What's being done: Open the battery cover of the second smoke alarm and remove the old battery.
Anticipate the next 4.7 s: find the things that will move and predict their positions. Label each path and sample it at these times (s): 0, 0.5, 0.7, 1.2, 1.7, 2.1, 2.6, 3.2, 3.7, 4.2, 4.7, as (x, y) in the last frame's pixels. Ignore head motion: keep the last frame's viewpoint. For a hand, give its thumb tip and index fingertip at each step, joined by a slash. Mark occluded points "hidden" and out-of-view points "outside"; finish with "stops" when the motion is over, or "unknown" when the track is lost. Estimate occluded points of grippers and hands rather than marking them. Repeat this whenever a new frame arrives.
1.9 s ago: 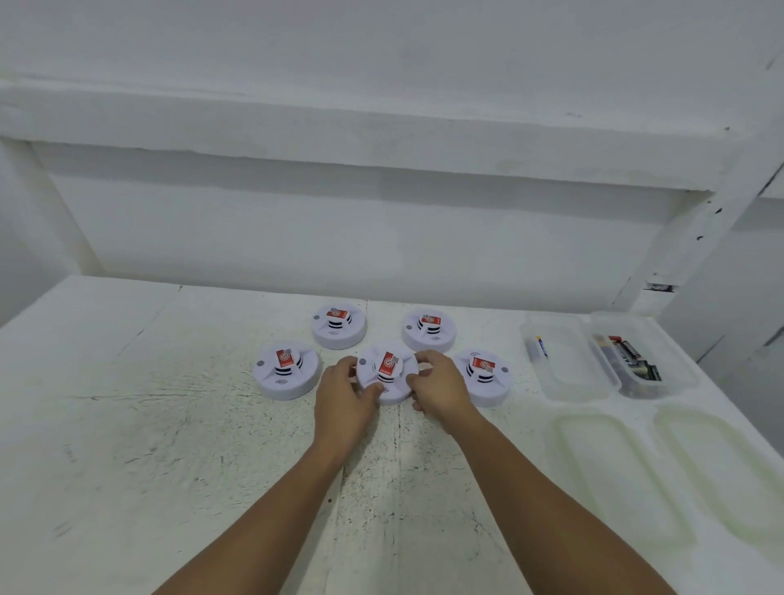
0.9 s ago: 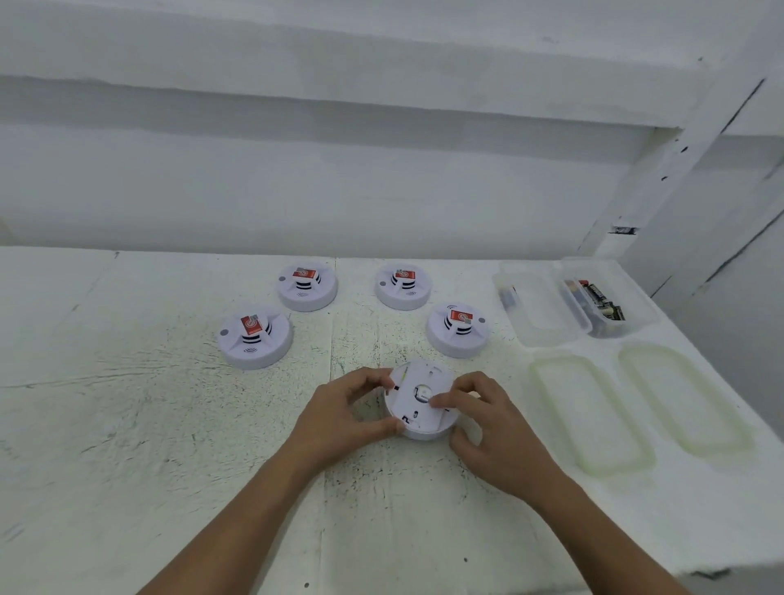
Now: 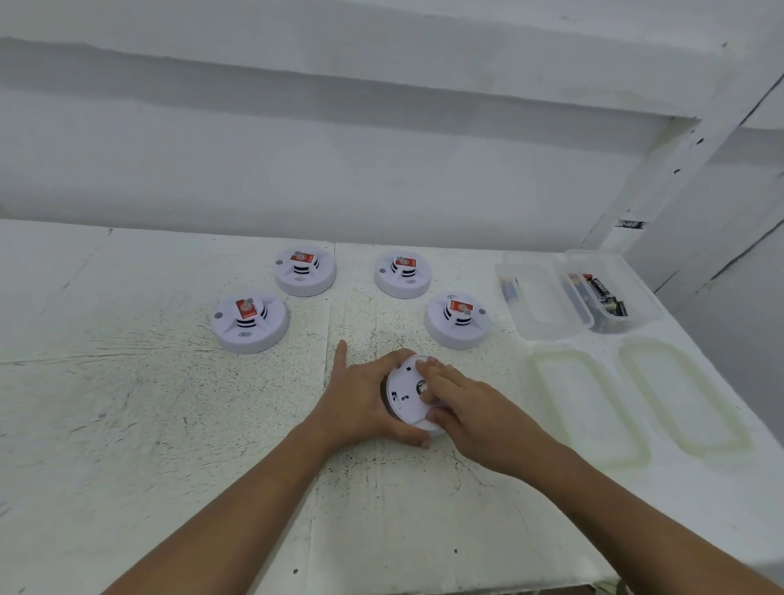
white plastic battery cover: (416, 390) (416, 390) (416, 388) (418, 389) (418, 392) (418, 394) (419, 394) (419, 396) (424, 388) (481, 370) (476, 384)
left hand: (439, 440)/(418, 347) (434, 441)/(419, 349) (432, 440)/(420, 348) (432, 437)/(418, 349) (435, 443)/(418, 356) (435, 444)/(418, 359) (430, 442)/(419, 353) (433, 444)/(420, 367) (437, 447)/(420, 361) unknown
right hand: (430, 401)/(418, 382) (428, 401)/(411, 368) (429, 400)/(407, 357) (436, 399)/(408, 363) (426, 404)/(428, 397) (425, 408)/(432, 402) (433, 407)/(445, 404) (427, 409)/(419, 388) (427, 406)/(435, 378) (486, 382)/(490, 361) (486, 375)/(483, 364)

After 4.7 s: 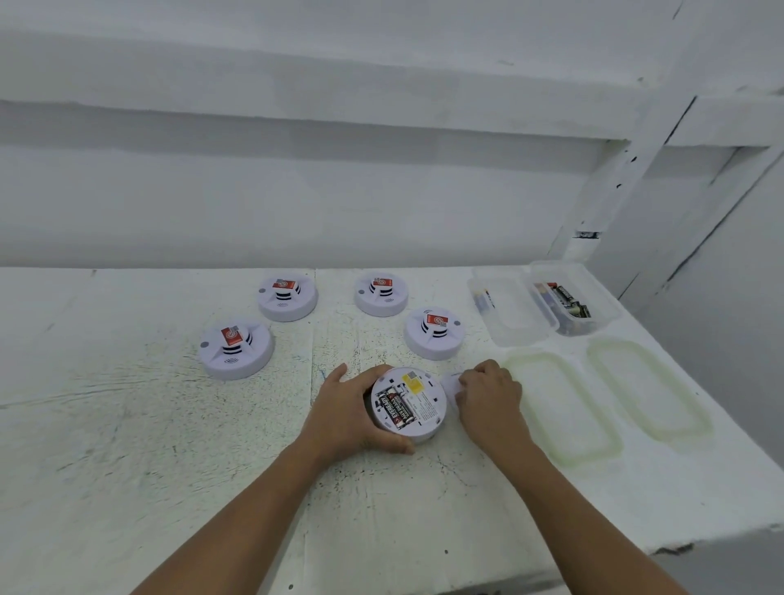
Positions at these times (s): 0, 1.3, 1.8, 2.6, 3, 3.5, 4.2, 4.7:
white plastic battery cover: (454, 389) (484, 399) stops
black AA battery: hidden (425, 383) (498, 280) (496, 298) stops
black AA battery: hidden (414, 401) (419, 398) (418, 397) (417, 398) (415, 399) (419, 399) (429, 358)
right hand: (464, 380)/(461, 371) (426, 362)/(419, 354) (508, 276)/(511, 271) (522, 268)/(511, 269) (446, 353)/(435, 360) (436, 397)/(416, 394) (440, 405)/(432, 404) (441, 360)/(435, 355)

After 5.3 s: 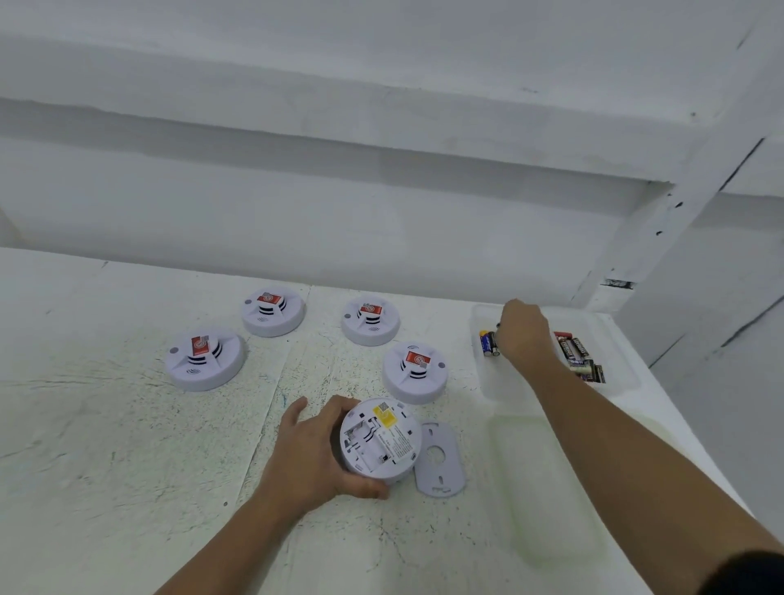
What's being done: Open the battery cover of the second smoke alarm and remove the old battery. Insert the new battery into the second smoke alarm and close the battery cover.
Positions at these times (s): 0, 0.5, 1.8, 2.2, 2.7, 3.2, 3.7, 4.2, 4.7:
black and silver AA battery: hidden hidden hidden (533, 314) (394, 406) (369, 450) stops
left hand: (396, 499)/(369, 414) (399, 498)/(368, 415) (403, 500)/(372, 416) (403, 501)/(371, 415) (402, 498)/(370, 412) (397, 494)/(369, 412) (378, 494)/(369, 400) (373, 482)/(368, 399) (375, 483)/(371, 401)
right hand: (516, 331)/(509, 332) (510, 336)/(504, 339) (603, 339)/(596, 334) (538, 324)/(529, 305) (406, 415)/(395, 395) (374, 452)/(358, 436) (378, 454)/(365, 443) stops

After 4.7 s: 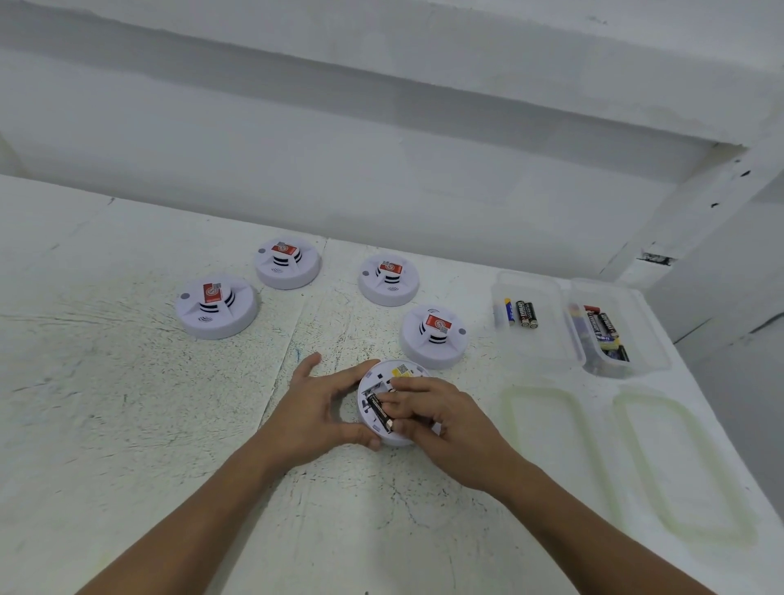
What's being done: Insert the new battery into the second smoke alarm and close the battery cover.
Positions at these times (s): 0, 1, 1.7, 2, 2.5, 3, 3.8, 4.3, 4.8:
gold and black AA battery: hidden hidden hidden hidden hidden (619, 296) (401, 382) (392, 401) (392, 410)
right hand: (395, 416)/(381, 403) (398, 421)/(379, 417) (485, 316)/(468, 316) (620, 301)/(611, 305) (611, 348)/(606, 344) (626, 292)/(619, 287) (391, 384)/(400, 365) (381, 398)/(384, 380) (378, 396)/(387, 388)

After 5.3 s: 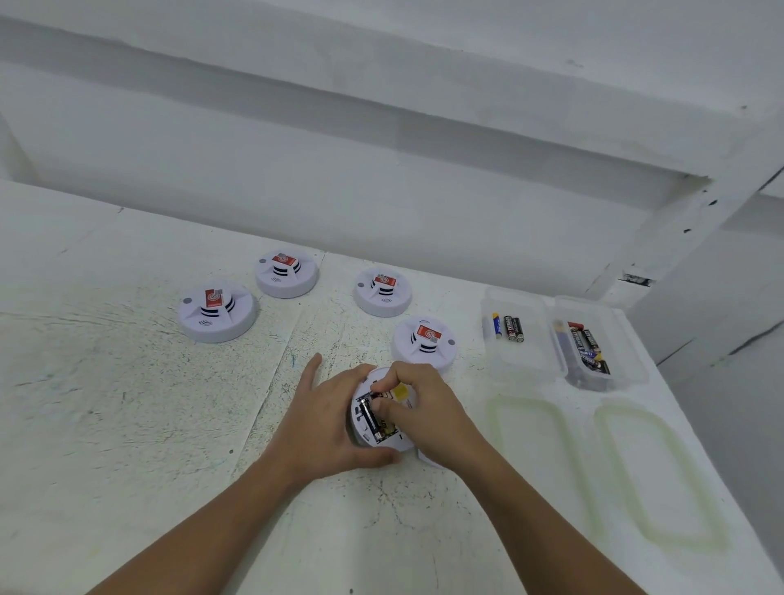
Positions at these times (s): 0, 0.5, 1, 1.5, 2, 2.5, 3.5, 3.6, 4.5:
white round smoke alarm: (386, 410) (386, 411) (387, 410) (386, 409) (385, 408) (378, 410) (350, 414) stops
white plastic battery cover: (426, 458) (426, 458) (426, 458) (426, 458) (428, 442) (430, 428) (406, 382) (388, 374) (338, 402)
black and silver AA battery: (370, 417) (370, 420) (372, 419) (372, 419) (371, 416) (358, 417) (330, 415) (329, 414) hidden
gold and black AA battery: (382, 417) (381, 420) (382, 418) (383, 418) (382, 416) (369, 414) (341, 413) (340, 413) hidden
left hand: (407, 453)/(391, 375) (406, 456)/(389, 373) (404, 457)/(389, 376) (405, 454)/(389, 378) (403, 455)/(389, 381) (386, 459)/(380, 386) (336, 475)/(360, 366) stops
right hand: (369, 397)/(372, 393) (367, 395)/(376, 389) (371, 394)/(386, 368) (371, 391)/(387, 370) (375, 391)/(385, 356) (438, 395)/(434, 380) (411, 399)/(412, 396) (396, 389)/(399, 384) (367, 420)/(358, 409)

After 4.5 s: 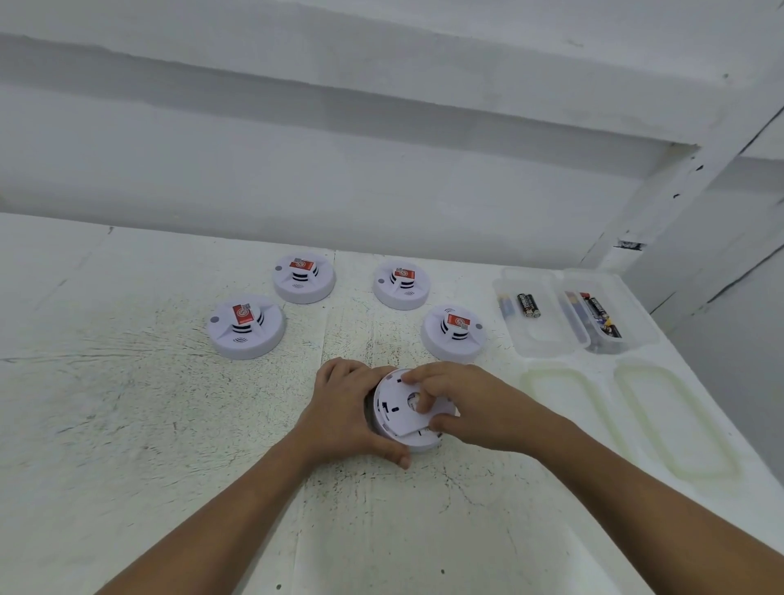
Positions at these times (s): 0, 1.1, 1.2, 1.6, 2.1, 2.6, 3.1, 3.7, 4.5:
white round smoke alarm: (409, 410) (409, 411) (408, 411) (408, 409) (407, 410) (406, 408) (406, 399) (397, 354) (389, 368)
white plastic battery cover: (413, 402) (410, 405) (409, 404) (408, 404) (405, 405) (405, 403) (409, 384) hidden hidden
left hand: (416, 467)/(410, 366) (416, 465)/(407, 363) (416, 464)/(407, 363) (415, 464)/(407, 365) (419, 463)/(408, 372) (417, 463)/(411, 372) (402, 397)/(388, 393) (368, 365)/(367, 364) (361, 374)/(356, 377)
right hand: (427, 414)/(416, 404) (428, 414)/(417, 409) (415, 418)/(412, 407) (412, 418)/(385, 394) (411, 418)/(388, 390) (409, 418)/(387, 387) (419, 431)/(412, 387) (423, 354)/(404, 346) (418, 370)/(400, 357)

